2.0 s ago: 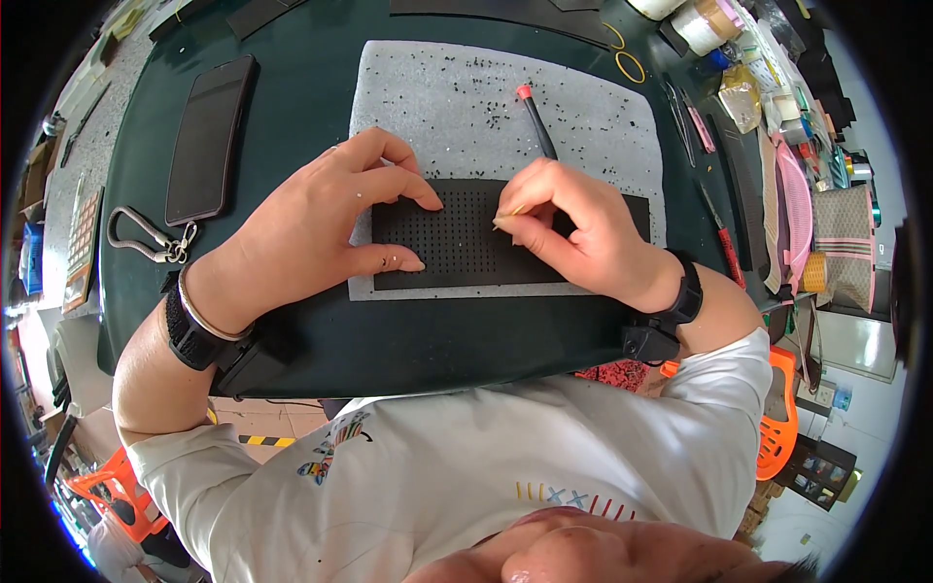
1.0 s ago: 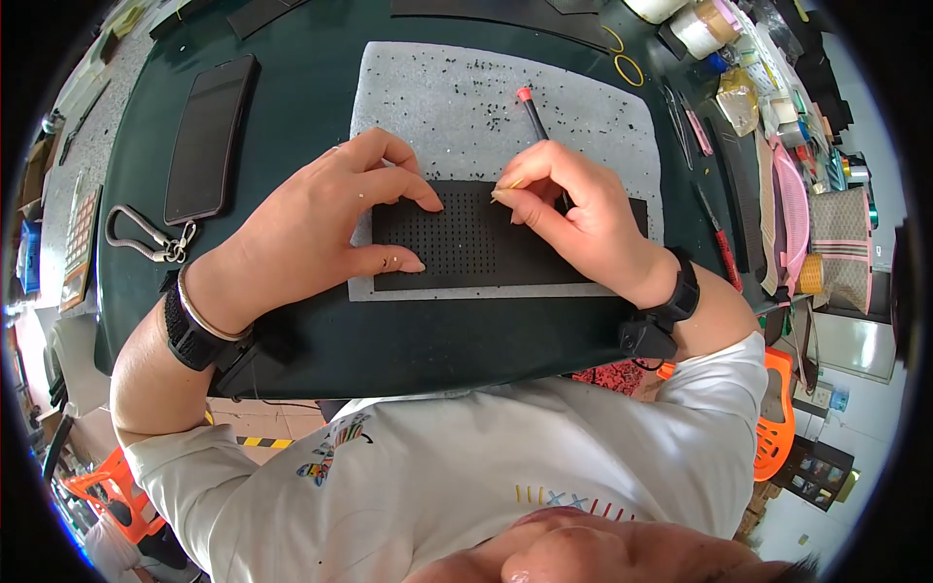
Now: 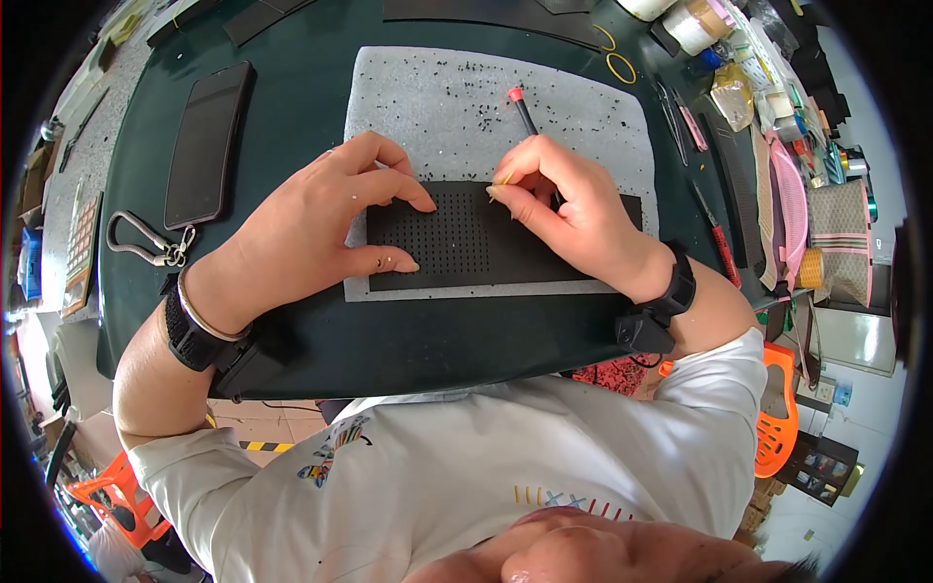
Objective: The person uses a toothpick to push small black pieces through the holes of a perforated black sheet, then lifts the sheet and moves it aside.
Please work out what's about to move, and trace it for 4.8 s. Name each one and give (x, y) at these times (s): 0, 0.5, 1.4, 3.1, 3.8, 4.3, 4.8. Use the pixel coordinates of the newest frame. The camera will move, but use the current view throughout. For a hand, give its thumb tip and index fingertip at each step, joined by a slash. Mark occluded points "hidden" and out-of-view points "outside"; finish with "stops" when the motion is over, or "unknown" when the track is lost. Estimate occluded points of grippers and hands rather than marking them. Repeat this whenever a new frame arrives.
wooden toothpick: (500, 189) (498, 175) (505, 192) (500, 213) (498, 227) (498, 240) (507, 236)
left hand: (398, 271)/(416, 209) (426, 253)/(433, 201) (430, 280)/(452, 214) stops
right hand: (499, 195)/(507, 185) (492, 175)/(504, 168) (503, 195)/(509, 181) (503, 218)/(504, 204) (500, 230)/(501, 219) (502, 242)/(506, 227) (503, 248)/(506, 235)

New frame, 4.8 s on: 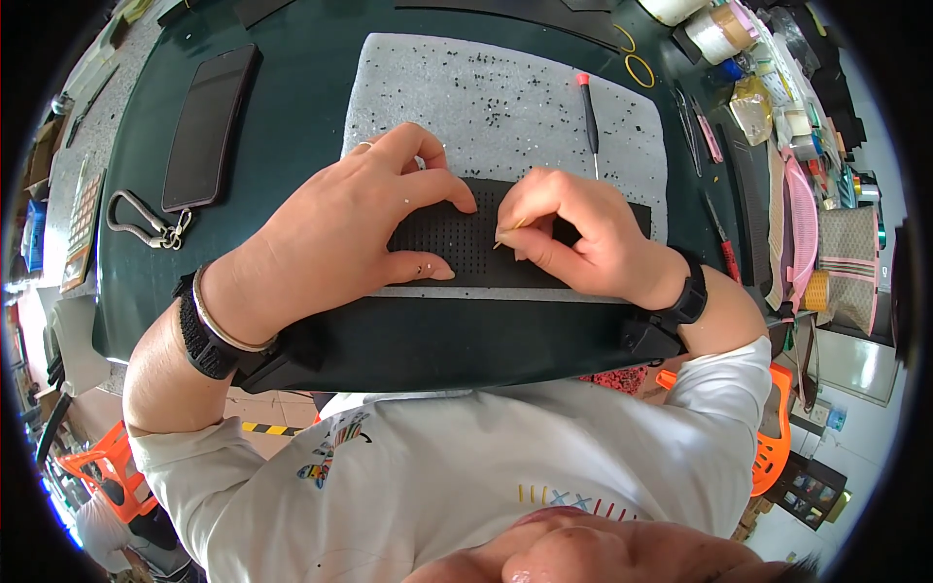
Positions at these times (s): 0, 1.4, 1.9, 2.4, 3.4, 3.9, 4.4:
wooden toothpick: (509, 233) (501, 265) (505, 269) (506, 270) (511, 229) (511, 217) (509, 205)
right hand: (504, 245)/(507, 232) (503, 268)/(505, 257) (507, 266)/(511, 257) (509, 271)/(513, 260) (513, 237)/(520, 225) (512, 227)/(514, 213) (516, 207)/(518, 195)

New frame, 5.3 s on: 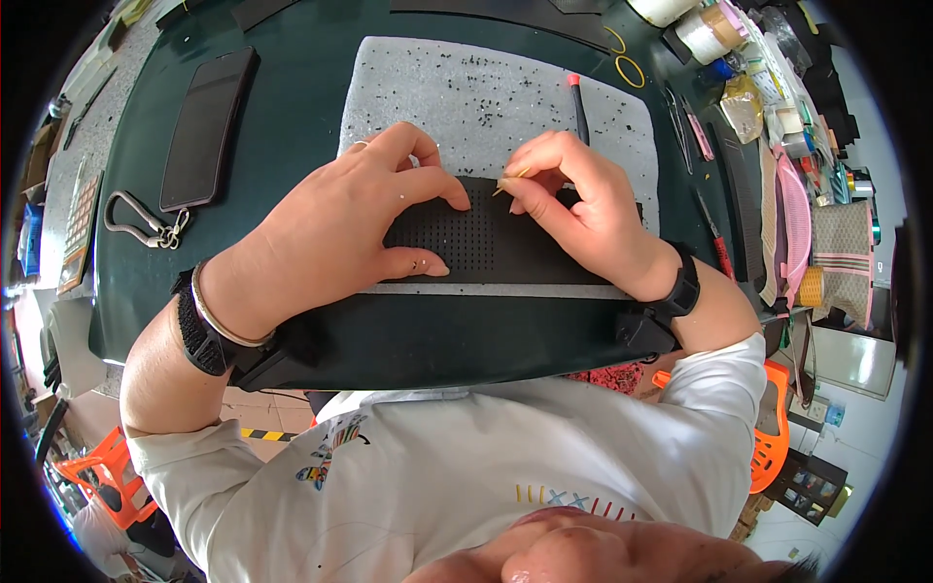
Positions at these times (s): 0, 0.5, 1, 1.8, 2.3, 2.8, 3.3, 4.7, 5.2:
wooden toothpick: (510, 181) (504, 185) (505, 182) (515, 188) (513, 189) (510, 208) (508, 220) (504, 242) (505, 256)
right hand: (511, 187)/(513, 176) (506, 190)/(512, 178) (510, 186)/(515, 174) (513, 194)/(521, 181) (511, 197)/(520, 186) (507, 210)/(515, 198) (504, 224)/(519, 211) (509, 245)/(518, 233) (505, 257)/(514, 247)

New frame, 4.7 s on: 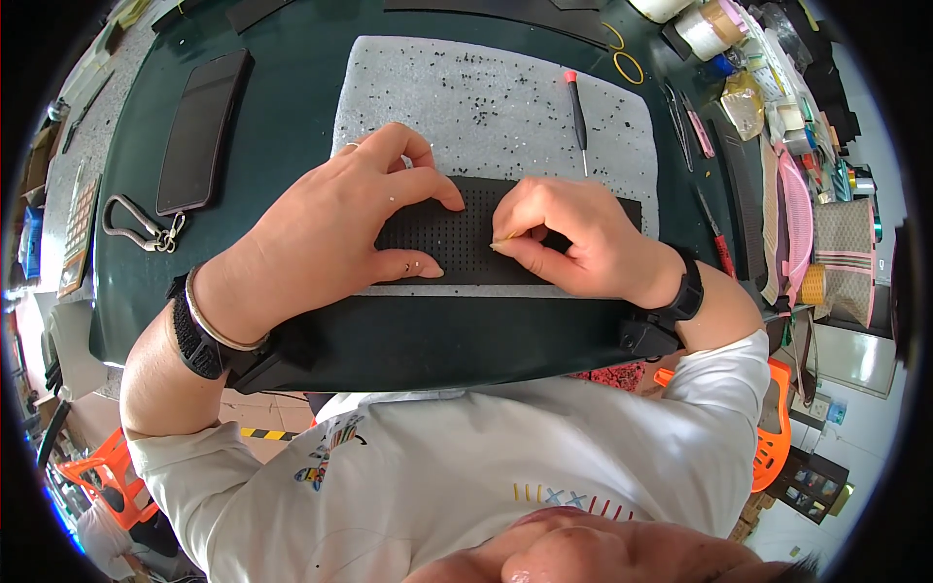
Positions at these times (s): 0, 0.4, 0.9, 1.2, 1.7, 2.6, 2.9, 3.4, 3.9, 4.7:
wooden toothpick: (500, 242) (501, 257) (499, 260) (505, 255) (508, 254) (512, 230) (557, 205) (523, 238) (512, 252) (502, 269)
right hand: (506, 245)/(514, 233) (502, 257)/(510, 247) (502, 259)/(511, 249) (504, 259)/(511, 249) (506, 258)/(514, 248) (509, 234)/(520, 219) (549, 213)/(558, 202) (521, 245)/(526, 229) (512, 256)/(514, 240) (504, 266)/(505, 257)

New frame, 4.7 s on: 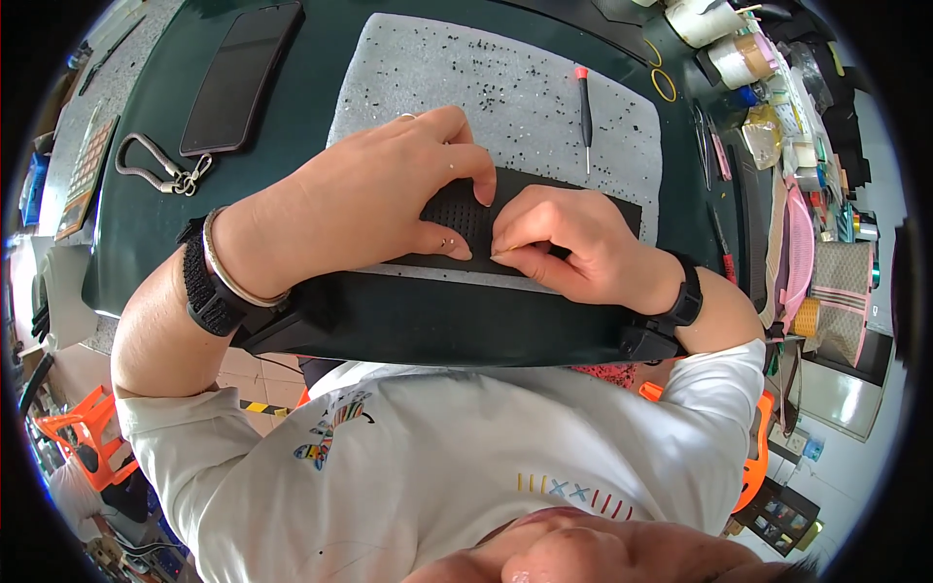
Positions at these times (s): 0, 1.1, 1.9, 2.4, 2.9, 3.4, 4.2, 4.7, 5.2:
wooden toothpick: (501, 254) (507, 214) (511, 192) (518, 172) (509, 173) (508, 168) (524, 169) (522, 183) (513, 204)
right hand: (504, 251)/(507, 241) (512, 220)/(515, 208) (514, 196)/(515, 186) (516, 182)/(519, 170) (520, 178)/(521, 163) (517, 175)/(521, 163) (518, 179)/(526, 168) (518, 188)/(525, 174) (514, 207)/(519, 193)

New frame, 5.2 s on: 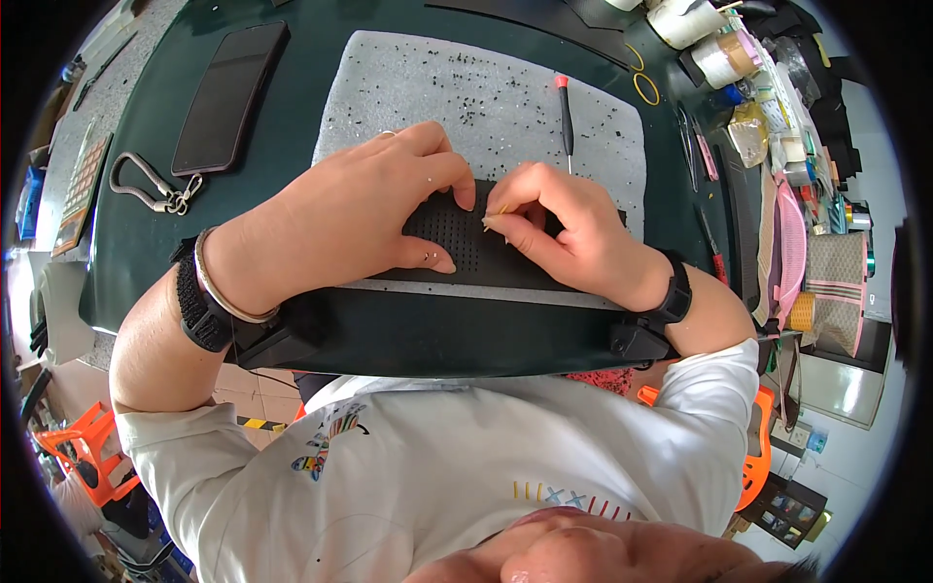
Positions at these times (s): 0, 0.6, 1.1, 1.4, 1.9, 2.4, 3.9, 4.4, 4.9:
wooden toothpick: (494, 219) (500, 228) (500, 227) (499, 232) (495, 252) (493, 264) (499, 229) (506, 209) (508, 193)
right hand: (496, 221)/(499, 207) (496, 235)/(503, 220) (498, 235)/(505, 222) (495, 240)/(500, 226) (496, 252)/(502, 240) (494, 263)/(499, 252) (501, 234)/(506, 222) (508, 216)/(509, 204) (510, 199)/(512, 187)

